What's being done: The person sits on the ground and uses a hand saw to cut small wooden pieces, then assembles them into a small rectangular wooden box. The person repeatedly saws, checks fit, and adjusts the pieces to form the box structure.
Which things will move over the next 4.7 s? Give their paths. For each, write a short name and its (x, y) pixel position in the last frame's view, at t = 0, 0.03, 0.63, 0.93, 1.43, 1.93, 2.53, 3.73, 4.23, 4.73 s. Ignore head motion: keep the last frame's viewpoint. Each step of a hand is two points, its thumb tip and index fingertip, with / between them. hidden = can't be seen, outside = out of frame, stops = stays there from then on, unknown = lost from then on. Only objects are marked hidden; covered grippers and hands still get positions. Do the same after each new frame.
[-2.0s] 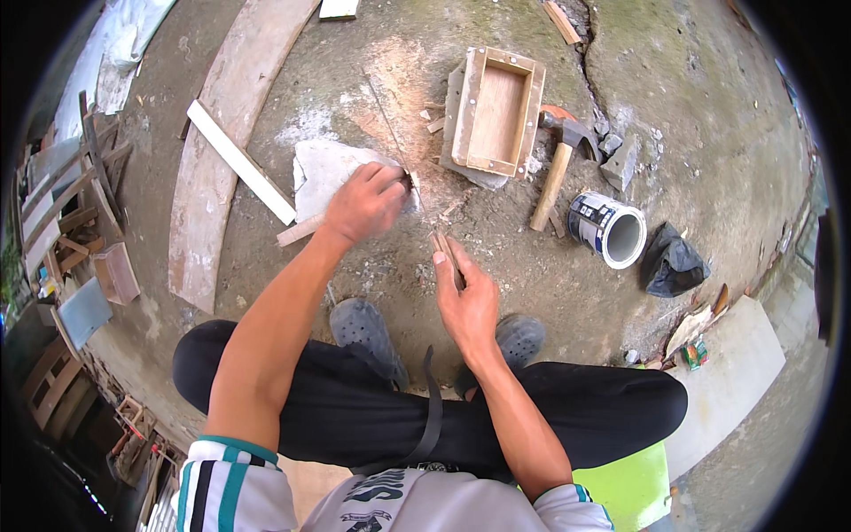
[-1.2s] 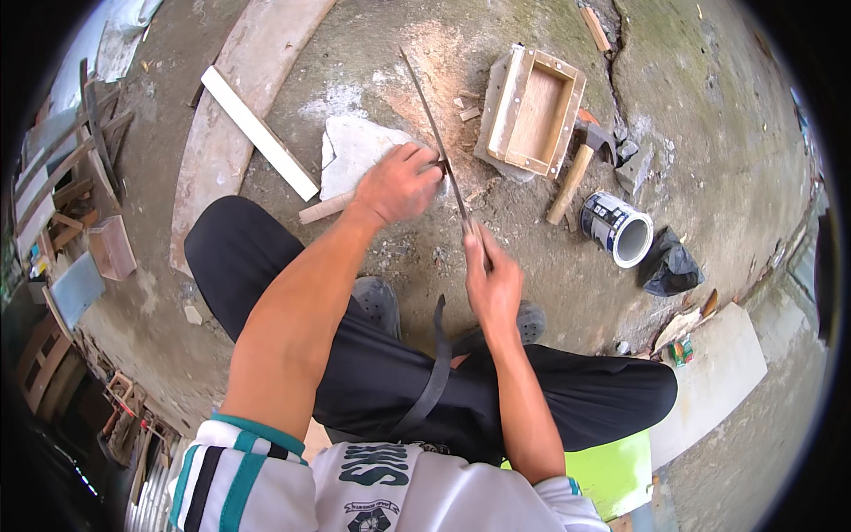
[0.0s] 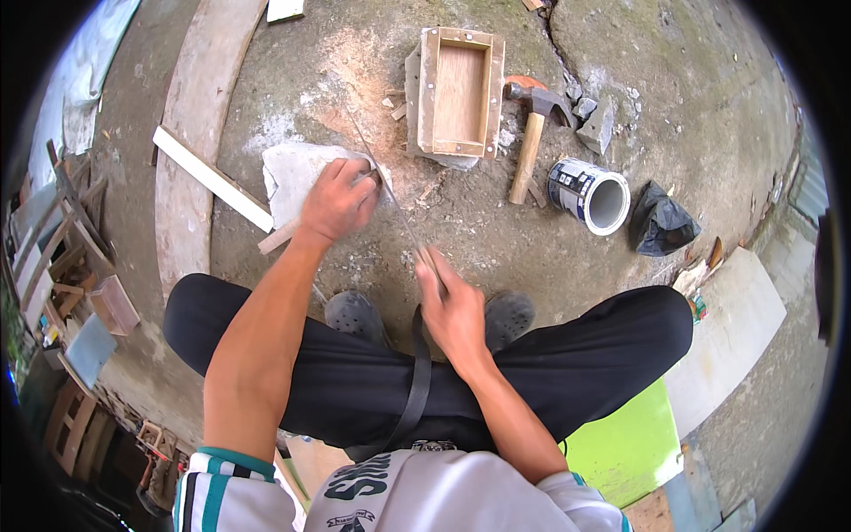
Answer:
hand saw with wooden handle: (398, 209) (401, 219) (384, 179) (382, 171) (398, 210) (388, 180) (401, 218) (409, 225) (421, 252) (420, 242)
right hand: (420, 263)/(430, 240) (425, 275)/(434, 250) (411, 237)/(417, 221) (410, 231)/(420, 215) (430, 275)/(436, 259) (419, 247)/(426, 231) (430, 276)/(432, 262) (448, 310)/(451, 276) (454, 321)/(457, 289) (446, 306)/(449, 274)

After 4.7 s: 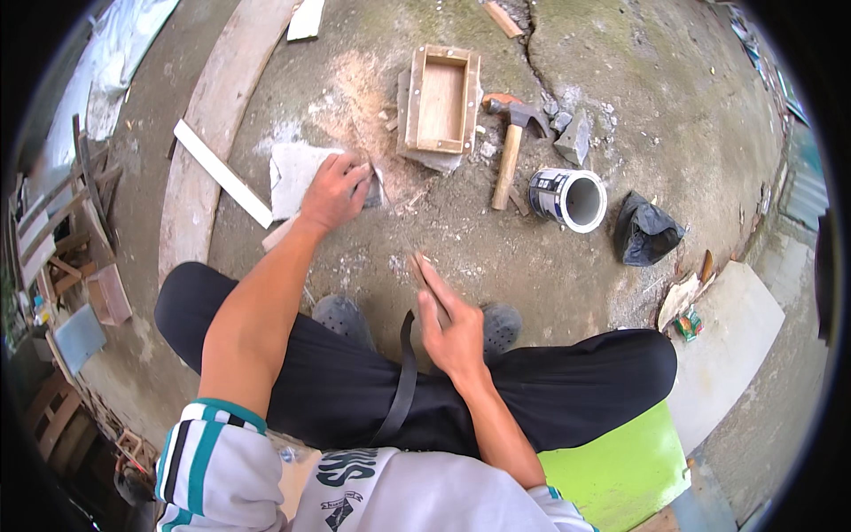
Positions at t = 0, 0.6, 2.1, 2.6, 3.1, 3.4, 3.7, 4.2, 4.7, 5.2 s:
hand saw with wooden handle: (400, 229) (423, 240) (440, 168) (458, 172) (377, 204) (374, 223) (381, 222) (384, 254) (356, 220) (350, 181)
thin brown wooden strip: (315, 210) (316, 180) (336, 293) (321, 308) (320, 317) (356, 291) (377, 296) (382, 300) (404, 275) (388, 265)
left hand: (364, 180)/(367, 173) (353, 140)/(356, 136) (394, 245)/(426, 241) (401, 258)/(413, 264) (290, 187)/(344, 224) (266, 208)/(360, 211) (301, 219)/(331, 194) (320, 216)/(306, 221) (231, 149)/(272, 187) (362, 199)/(386, 201)
right hand: (424, 291)/(427, 260) (452, 316)/(462, 284) (455, 254)/(456, 230) (462, 242)/(459, 239) (378, 288)/(392, 260) (357, 302)/(370, 276) (378, 295)/(385, 285) (385, 311)/(390, 300) (399, 296)/(403, 284) (389, 269)/(396, 244)

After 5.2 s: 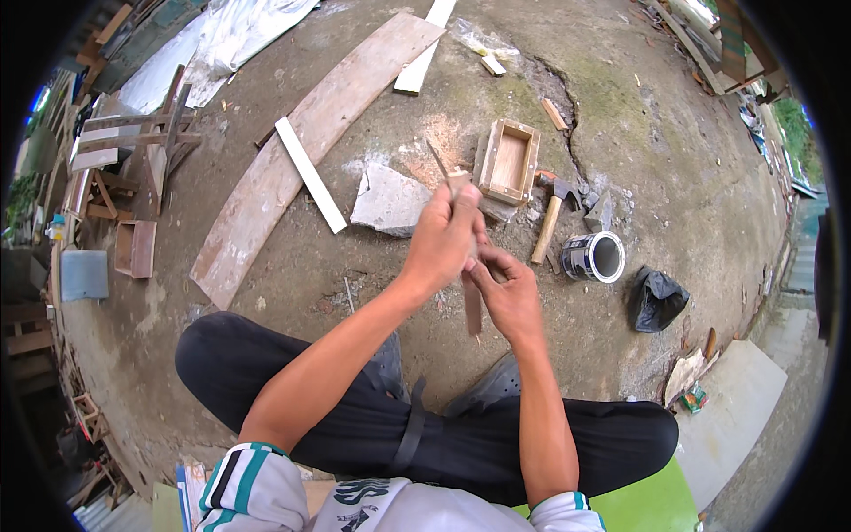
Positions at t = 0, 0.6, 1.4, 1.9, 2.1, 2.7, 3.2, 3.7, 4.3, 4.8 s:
hand saw with wooden handle: (451, 189) (481, 215) (453, 238) (451, 237) (451, 237) (444, 224) (438, 226) stops
thin brown wooden strip: (468, 255) (387, 223) (386, 226) (388, 228) (394, 226) (379, 227) stops
left hand: (474, 186)/(482, 201) (432, 201)/(431, 192) (426, 212)/(430, 203) (426, 212)/(427, 204) (425, 211)/(425, 199) (425, 213)/(424, 199) (423, 214)/(419, 194) stops
right hand: (465, 263)/(469, 252) (496, 254)/(508, 239) (473, 292)/(478, 271) (477, 298)/(480, 283) (475, 295)/(482, 280) (459, 263)/(467, 261) (455, 269)/(460, 270) (450, 277)/(456, 276) stops

